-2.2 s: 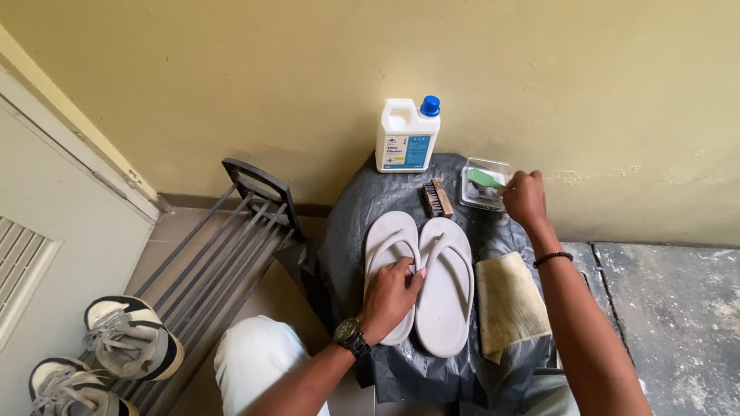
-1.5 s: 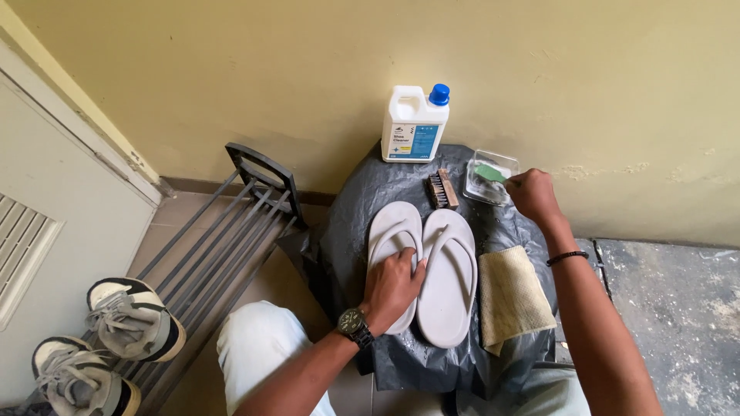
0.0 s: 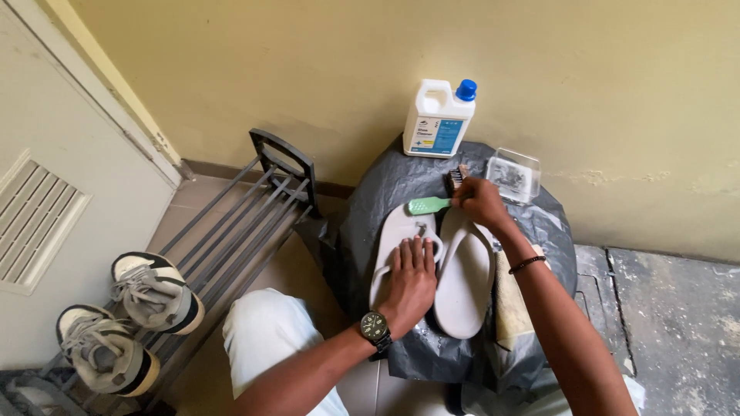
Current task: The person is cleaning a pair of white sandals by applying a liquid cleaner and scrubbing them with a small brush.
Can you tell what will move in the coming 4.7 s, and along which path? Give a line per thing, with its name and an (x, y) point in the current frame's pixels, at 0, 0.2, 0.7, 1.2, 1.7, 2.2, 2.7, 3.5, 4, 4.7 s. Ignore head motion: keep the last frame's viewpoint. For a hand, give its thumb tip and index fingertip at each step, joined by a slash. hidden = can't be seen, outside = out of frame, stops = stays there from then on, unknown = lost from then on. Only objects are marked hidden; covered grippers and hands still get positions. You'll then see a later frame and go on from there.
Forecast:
small green scrub brush: (431, 205) (409, 221) (399, 227) (396, 235) (396, 229) (397, 228) (401, 219) (395, 231) (392, 226) (424, 198)
right hand: (452, 202)/(452, 197) (428, 213)/(431, 209) (413, 210)/(412, 206) (405, 214)/(402, 210) (409, 207)/(406, 209) (410, 209)/(405, 205) (416, 202)/(412, 199) (410, 212)/(405, 209) (404, 209)/(403, 206) (450, 178)/(442, 181)

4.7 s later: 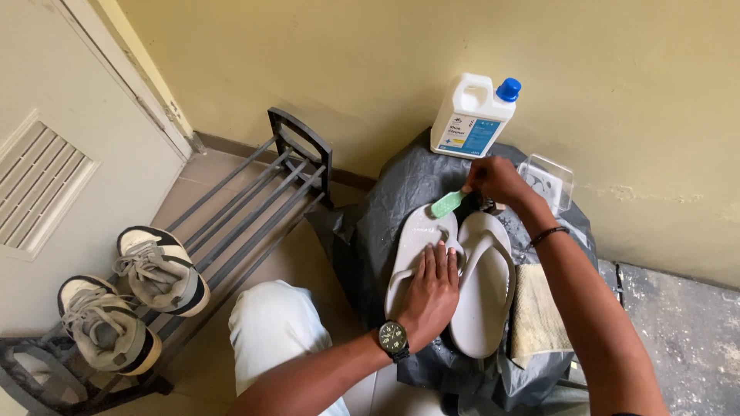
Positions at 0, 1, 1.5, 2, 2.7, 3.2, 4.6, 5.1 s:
small green scrub brush: (449, 202) (438, 201) (439, 205) (453, 197) (457, 231) (446, 218) (440, 239) (441, 246)
left hand: (452, 281)/(451, 248) (451, 282)/(452, 249) (451, 280)/(453, 249) (449, 274)/(444, 232) (418, 260)/(424, 220) (417, 263)/(420, 222) (429, 261)/(419, 219) (431, 262)/(420, 219)
right hand: (479, 184)/(470, 186) (463, 187)/(460, 188) (455, 193)/(461, 192) (476, 182)/(474, 180) (476, 209)/(466, 205) (461, 198)/(456, 197) (449, 222)/(447, 222) (440, 241)/(448, 232)

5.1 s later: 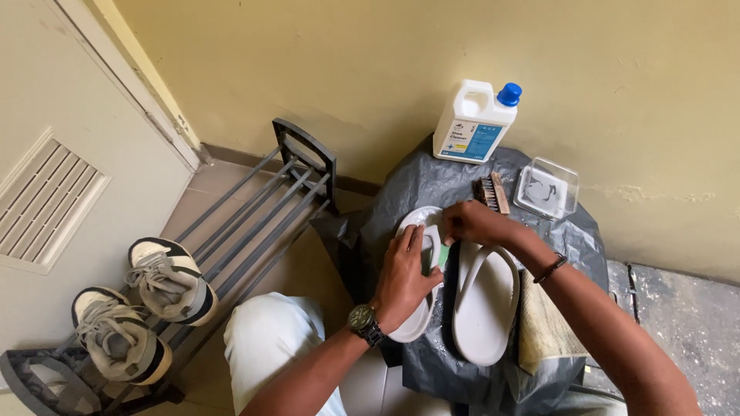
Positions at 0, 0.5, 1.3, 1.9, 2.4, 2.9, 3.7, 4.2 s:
small green scrub brush: (444, 252) (443, 250) (456, 218) (501, 202) (554, 186) (551, 186) (469, 235) (460, 265)
left hand: (434, 268)/(421, 225) (433, 269)/(422, 227) (437, 270)/(424, 228) (449, 275)/(431, 234) (456, 269)/(438, 232) (455, 264)/(439, 233) (453, 255)/(445, 248) (408, 226)/(438, 235)
right hand: (443, 247)/(451, 237) (446, 238)/(445, 232) (470, 198)/(467, 198) (530, 200)/(542, 201) (565, 196)/(579, 200) (557, 200)/(571, 200) (484, 266)/(481, 246) (466, 308)/(471, 279)

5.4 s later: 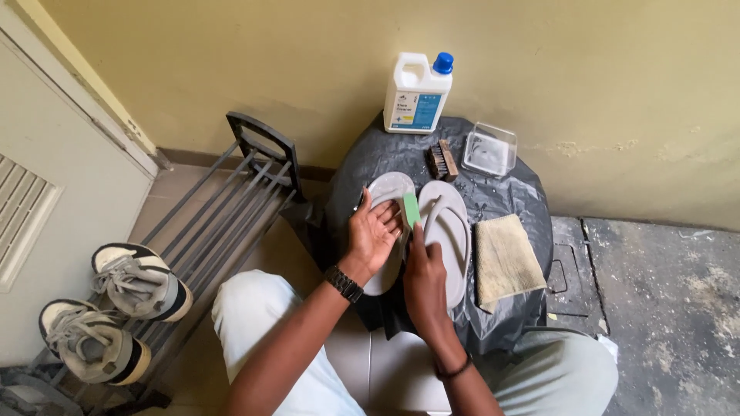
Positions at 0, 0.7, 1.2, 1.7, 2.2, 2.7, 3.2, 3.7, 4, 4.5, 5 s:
small green scrub brush: (412, 211) (434, 213) (391, 206) (396, 208) (412, 197) (396, 241) (387, 237) (387, 264) (399, 219) (398, 234) (410, 260)
left hand: (364, 186)/(398, 193) (382, 220)/(378, 208) (368, 251)/(354, 240) (365, 251)/(357, 251) (366, 249)/(357, 252) (369, 249)/(359, 250) (367, 245)/(352, 262) (370, 243)/(355, 264) (370, 243)/(368, 244) (373, 245)/(364, 256) (375, 248)/(365, 263)
right hand: (414, 249)/(417, 225) (455, 239)/(452, 220) (411, 231)/(406, 221) (417, 234)/(411, 220) (429, 222)/(428, 212) (408, 271)/(408, 258) (395, 279)/(395, 249) (388, 305)/(394, 279) (399, 251)/(404, 233) (404, 271)/(402, 247) (416, 301)/(416, 275)

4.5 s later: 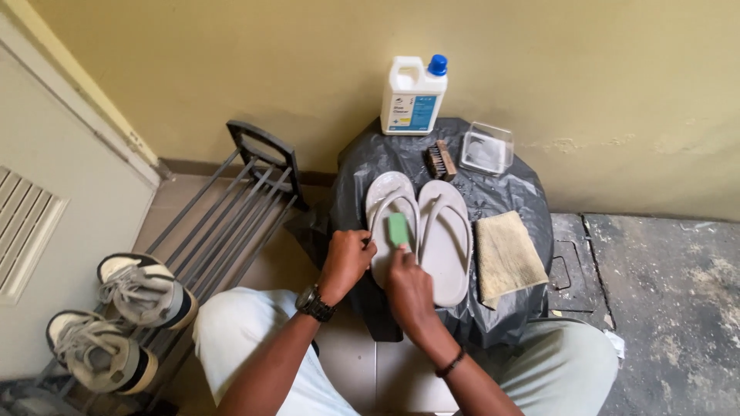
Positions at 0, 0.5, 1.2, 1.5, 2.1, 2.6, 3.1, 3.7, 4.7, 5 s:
small green scrub brush: (398, 231) (411, 257) (389, 259) (396, 272) (410, 265) (393, 207) (406, 283) (414, 286) (513, 260) (528, 180)
left hand: (374, 243)/(365, 254) (376, 245)/(366, 261) (377, 246)/(370, 258) (379, 245)/(377, 241) (378, 246)/(375, 240) (376, 247)/(373, 239) (378, 246)/(371, 256) (383, 247)/(381, 245) (458, 247)/(448, 218) (460, 227)/(470, 202)
right hand: (405, 268)/(403, 244) (418, 297)/(418, 271) (393, 300)/(394, 274) (402, 316)/(402, 289) (410, 310)/(413, 286) (380, 244)/(395, 221) (413, 325)/(416, 298) (422, 330)/(424, 304) (517, 293)/(518, 282) (531, 209)/(535, 199)

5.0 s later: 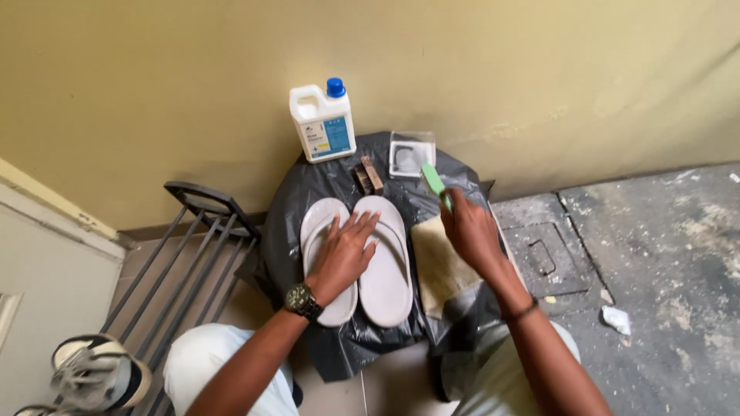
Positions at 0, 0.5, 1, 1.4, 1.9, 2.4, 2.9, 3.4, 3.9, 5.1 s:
small green scrub brush: (435, 181) (412, 153) (397, 170) (395, 225) (394, 224) (399, 227) (393, 227) (390, 222) (373, 208) (402, 234)
left hand: (375, 244)/(380, 217) (366, 237)/(373, 215) (362, 239)/(370, 216) (359, 239)/(369, 216) (359, 238)/(364, 222) (374, 247)/(367, 227) (391, 264)/(368, 229) stops
right hand: (444, 210)/(447, 199) (422, 162)/(425, 159) (418, 195)/(410, 179) (423, 254)/(408, 234) (420, 261)/(404, 233) (424, 263)/(411, 236) (421, 266)/(404, 237) (418, 255)/(401, 231) (401, 237)/(383, 212) (432, 271)/(415, 242)

